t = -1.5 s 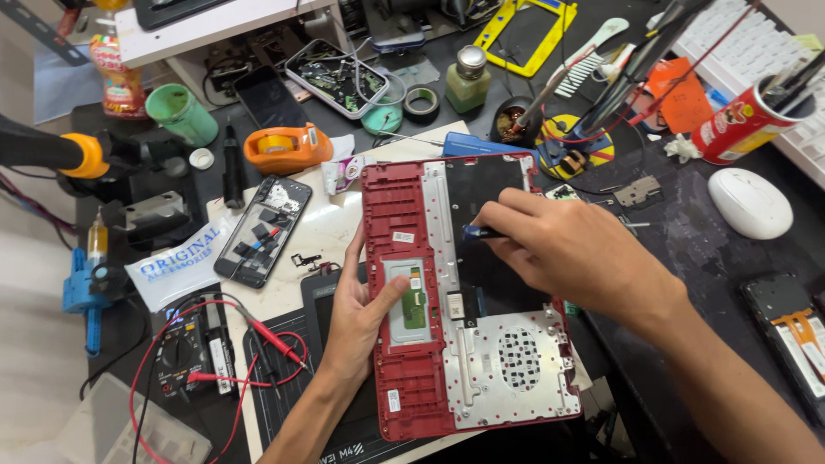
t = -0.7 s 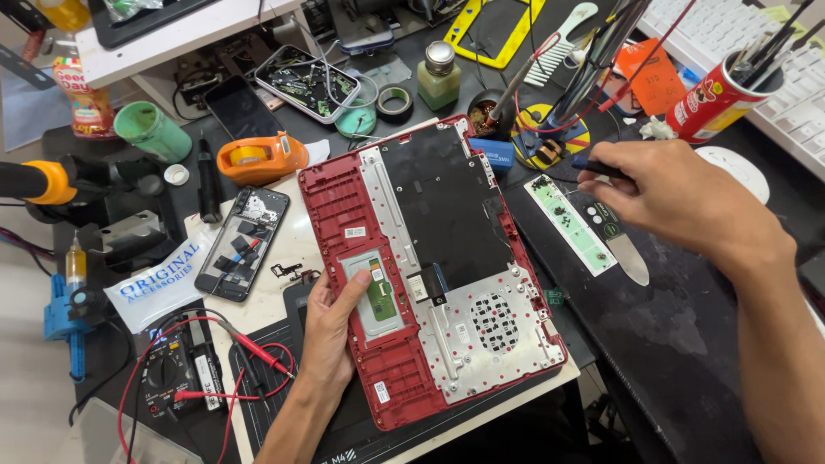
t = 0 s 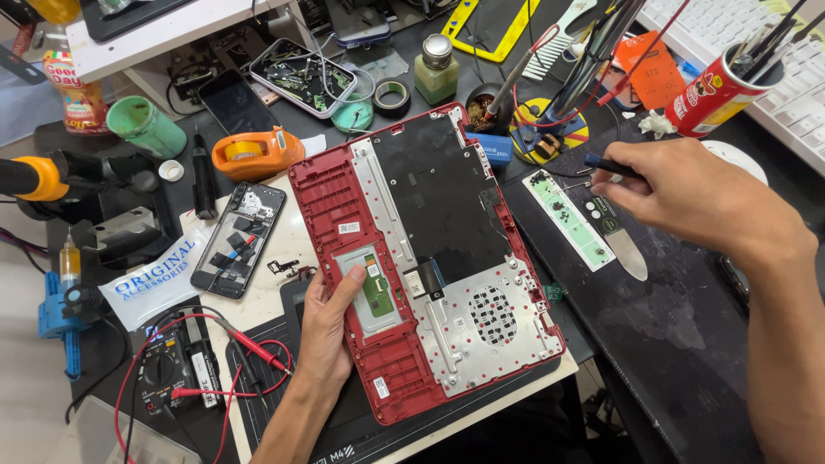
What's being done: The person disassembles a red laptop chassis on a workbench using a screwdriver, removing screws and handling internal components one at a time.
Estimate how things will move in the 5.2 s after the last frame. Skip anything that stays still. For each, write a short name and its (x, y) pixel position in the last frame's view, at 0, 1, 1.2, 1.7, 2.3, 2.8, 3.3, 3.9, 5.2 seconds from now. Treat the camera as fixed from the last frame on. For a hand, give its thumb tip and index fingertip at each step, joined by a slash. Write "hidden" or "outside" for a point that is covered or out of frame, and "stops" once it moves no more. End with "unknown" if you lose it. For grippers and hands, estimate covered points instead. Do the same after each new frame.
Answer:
red laptop chassis: (424, 264) (414, 260) (412, 262) (416, 265) (417, 264) (416, 264) (414, 263) (416, 264) (363, 216)
blue and black precision screwdriver: (627, 171) (599, 194) (595, 190) (594, 190) (584, 186) (585, 183) (582, 183) (580, 176) (499, 197)
left hand: (358, 271)/(361, 250) (352, 271)/(353, 248) (350, 273)/(352, 249) (353, 272)/(355, 250) (352, 270)/(357, 250) (353, 271)/(357, 250) (353, 271)/(356, 250) (352, 272)/(357, 251) (356, 272)/(349, 239)
right hand: (598, 190)/(609, 183) (593, 213)/(589, 203) (592, 209)/(588, 199) (582, 212)/(581, 196) (555, 217)/(575, 200) (558, 218)/(574, 200) (549, 212)/(574, 196) (548, 189)/(564, 182) (485, 198)/(498, 151)

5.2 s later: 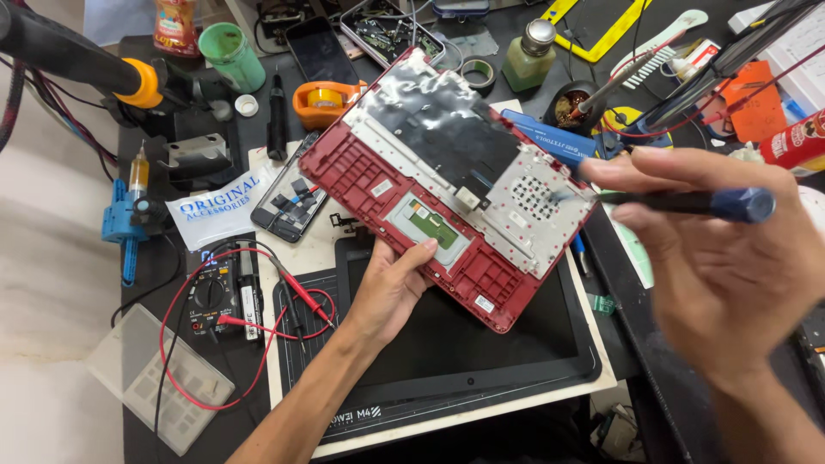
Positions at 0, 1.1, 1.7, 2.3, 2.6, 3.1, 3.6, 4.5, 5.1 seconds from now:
red laptop chassis: (447, 191) (449, 198) (456, 202) (461, 206) stops
blue and black precision screwdriver: (651, 200) (556, 213) (552, 216) (548, 209) (549, 212) (544, 216) stops
left hand: (430, 245)/(425, 210) (436, 251)/(429, 214) (437, 249)/(430, 214) (441, 254)/(432, 217) stops
right hand: (629, 198)/(671, 150) (539, 218)/(630, 188) (557, 219)/(622, 174) (566, 215)/(612, 180) (566, 220)/(606, 185) (560, 222)/(605, 192) (561, 220)/(611, 184) (562, 223)/(606, 185) (562, 226)/(605, 188)

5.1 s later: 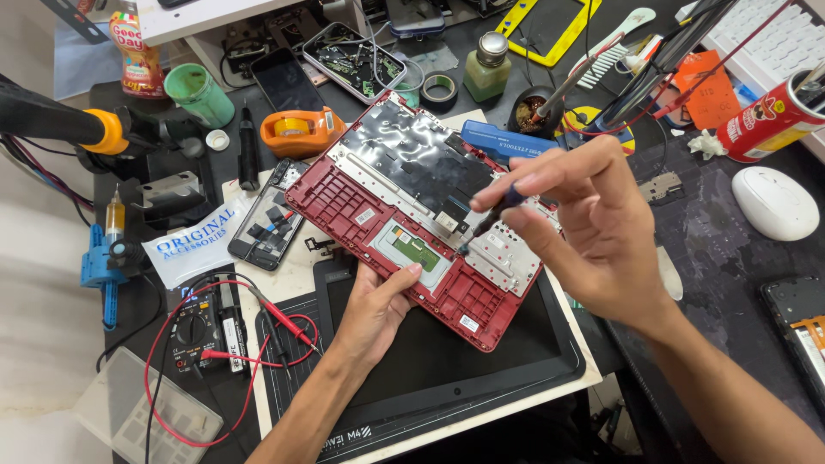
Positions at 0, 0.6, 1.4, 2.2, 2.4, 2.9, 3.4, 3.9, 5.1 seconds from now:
red laptop chassis: (423, 220) (423, 219) (437, 229) (503, 299) (503, 299) (503, 299) (503, 299) (503, 299) (482, 264)
blue and black precision screwdriver: (487, 222) (490, 210) (534, 187) (537, 177) (536, 178) (529, 186) (611, 203) (576, 277) (654, 204)
left hand: (414, 268)/(405, 232) (411, 267)/(403, 232) (408, 263)/(404, 231) (428, 280)/(436, 276) (430, 282)/(439, 280) (435, 282)/(435, 280) (435, 284)/(442, 287) (433, 288)/(447, 289) (400, 255)/(364, 198)
right hand: (505, 228)/(535, 188) (516, 197)/(552, 161) (590, 153)/(643, 109) (612, 133)/(659, 90) (608, 132)/(655, 91) (592, 140)/(635, 106) (595, 171)/(619, 131) (478, 310)/(455, 284) (638, 230)/(636, 224)

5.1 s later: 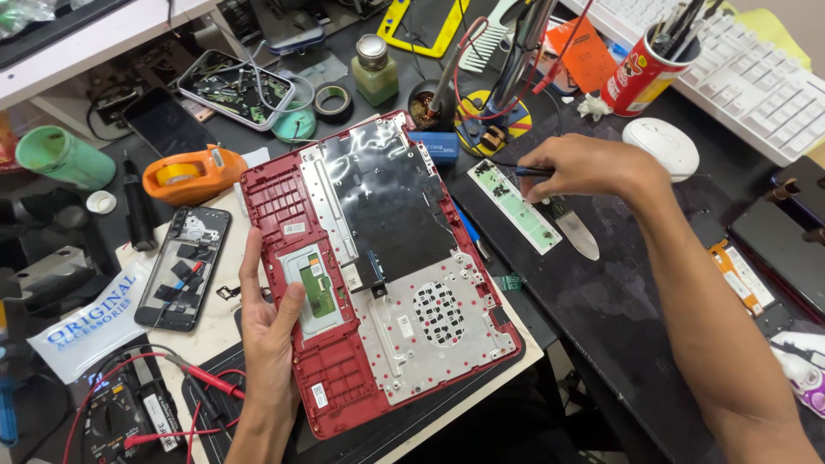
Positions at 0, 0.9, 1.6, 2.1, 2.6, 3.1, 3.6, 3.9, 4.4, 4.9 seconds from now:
blue and black precision screwdriver: (541, 173) (531, 176) (527, 170) (526, 169) (526, 169) (524, 171) (531, 167) (533, 167) (529, 172) (527, 176)
left hand: (302, 282)/(256, 232) (307, 287)/(269, 231) (308, 289)/(273, 233) stops
right hand: (533, 200)/(532, 194) (520, 207)/(528, 199) (519, 199)/(528, 192) (521, 197)/(525, 179) (526, 198)/(526, 174) (524, 199)/(530, 187) (526, 196)/(534, 185) (525, 201)/(539, 188) (522, 205)/(536, 196) (521, 206)/(533, 198)

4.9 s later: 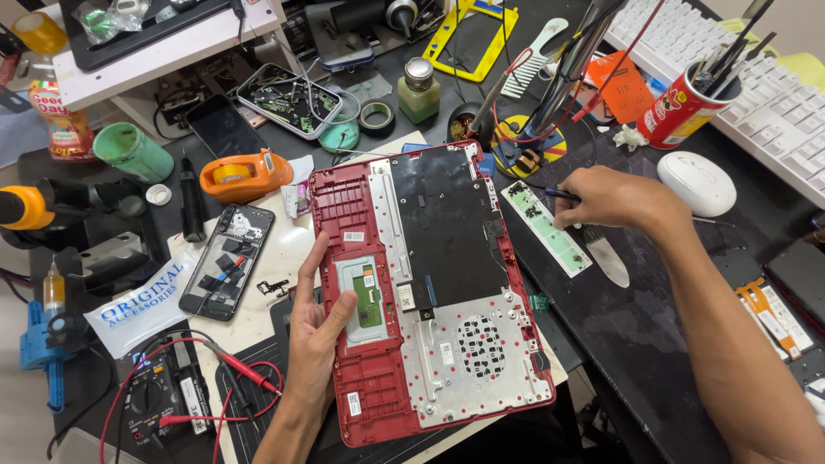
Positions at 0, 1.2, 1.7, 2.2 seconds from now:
blue and black precision screwdriver: (567, 196) (559, 196) (558, 196) (565, 176)
right hand: (559, 226)/(571, 219) (553, 227)/(564, 216) (551, 226)/(562, 215) (550, 189)/(570, 189)

